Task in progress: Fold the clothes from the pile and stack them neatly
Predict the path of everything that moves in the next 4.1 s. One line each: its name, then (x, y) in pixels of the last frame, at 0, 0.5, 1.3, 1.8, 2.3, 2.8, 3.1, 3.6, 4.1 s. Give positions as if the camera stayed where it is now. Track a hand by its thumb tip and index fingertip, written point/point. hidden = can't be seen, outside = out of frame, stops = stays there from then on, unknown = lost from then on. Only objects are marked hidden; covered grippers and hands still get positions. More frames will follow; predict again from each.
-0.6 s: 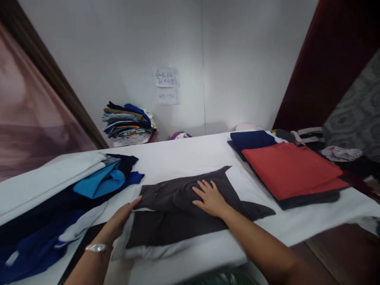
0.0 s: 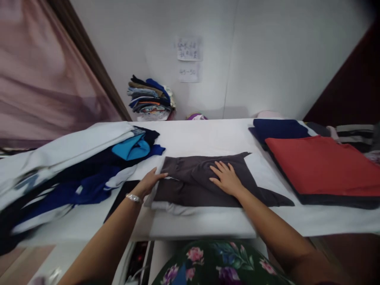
left hand: (169, 173)/(161, 167) (168, 173)/(161, 167) (185, 171)/(181, 158) (204, 181)/(201, 168) stops
right hand: (210, 179)/(210, 167) (202, 182)/(201, 170) (195, 184)/(194, 170) (250, 154)/(245, 149) (243, 154)/(240, 151) (245, 151)/(243, 152) (248, 153)/(246, 153) (248, 153)/(243, 150) (242, 155)/(237, 151)

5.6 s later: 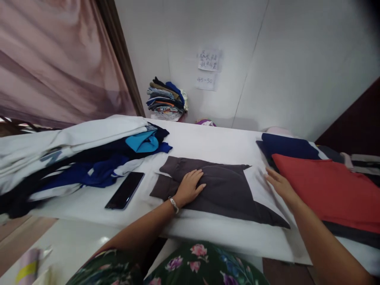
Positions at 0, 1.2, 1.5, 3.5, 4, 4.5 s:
white printed sweatshirt with dark gray sleeves: (218, 188) (209, 186) (209, 185) (218, 195) stops
left hand: (204, 185)/(204, 174) (255, 209)/(265, 202) (252, 205)/(261, 201) (183, 169)/(177, 161) unknown
right hand: (264, 175)/(263, 168) (278, 221)/(274, 205) (273, 221)/(275, 203) (255, 197)/(254, 177) (207, 189)/(207, 177) (206, 182)/(206, 170)

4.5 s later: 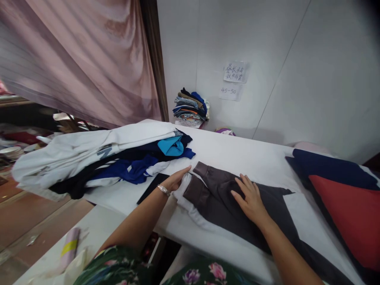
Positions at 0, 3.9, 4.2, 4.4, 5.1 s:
white printed sweatshirt with dark gray sleeves: (246, 207) (294, 223) (286, 222) (283, 220) (285, 217)
left hand: (192, 167)/(196, 178) (307, 226)/(299, 205) (291, 209)/(289, 194) (287, 210)/(283, 196) (267, 192)/(262, 194)
right hand: (232, 193)/(232, 180) (338, 203)/(329, 186) (286, 198)/(286, 185) unknown

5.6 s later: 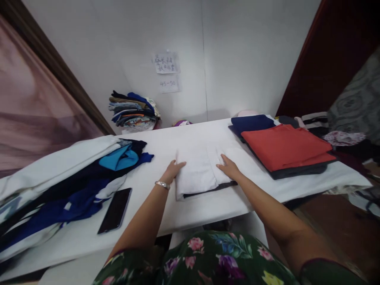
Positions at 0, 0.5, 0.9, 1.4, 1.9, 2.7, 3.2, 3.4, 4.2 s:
left hand: (186, 160)/(179, 159) (201, 172)/(194, 160) (201, 174)/(196, 162) (202, 174)/(196, 161) (200, 173)/(195, 161) (179, 160)/(176, 158) (187, 164)/(181, 160) stops
right hand: (218, 163)/(222, 153) (196, 154)/(198, 142) (199, 155)/(201, 152) (204, 165)/(205, 157) (220, 167)/(225, 159) (219, 169)/(226, 160) (224, 166)/(228, 159) (226, 168)/(229, 160) (180, 164)/(182, 158)

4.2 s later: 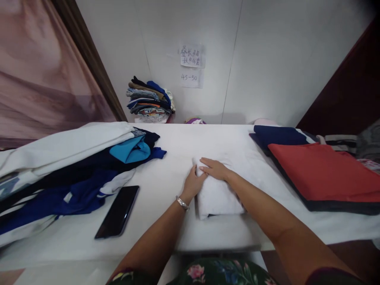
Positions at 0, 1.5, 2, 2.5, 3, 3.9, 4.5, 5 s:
white printed sweatshirt with dark gray sleeves: (221, 186) (230, 185) (231, 183) (231, 184) (230, 185) (223, 187) (230, 187) (229, 185)
left hand: (207, 172)/(197, 165) (208, 191)/(197, 174) (199, 214)/(204, 189) (198, 216)/(204, 191) (201, 213)/(214, 193) (215, 170)/(211, 163) (209, 165)/(202, 158) (198, 183)/(193, 178)
right hand: (198, 168)/(199, 161) (239, 182)/(237, 170) (238, 182)/(236, 170) (238, 182)/(236, 171) (239, 183)/(238, 172) (225, 179)/(225, 166) (260, 178)/(258, 174) (254, 178)/(256, 170)

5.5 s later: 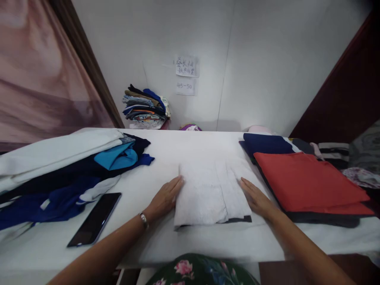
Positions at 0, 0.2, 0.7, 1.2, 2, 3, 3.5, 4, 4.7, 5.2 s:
white printed sweatshirt with dark gray sleeves: (211, 194) (214, 195) (218, 179) (199, 187) (198, 186) (198, 185) (198, 185) (196, 187) (203, 189) (207, 177)
left hand: (178, 197)/(184, 181) (183, 198)/(189, 181) (183, 182)/(183, 171) (175, 168)/(179, 173) (188, 175)/(182, 167) (177, 173)/(170, 171) (180, 173)/(175, 171) (178, 166)/(182, 173) (179, 166)/(180, 170) (181, 160)/(185, 158)
right hand: (246, 198)/(238, 183) (238, 194)/(230, 183) unknown

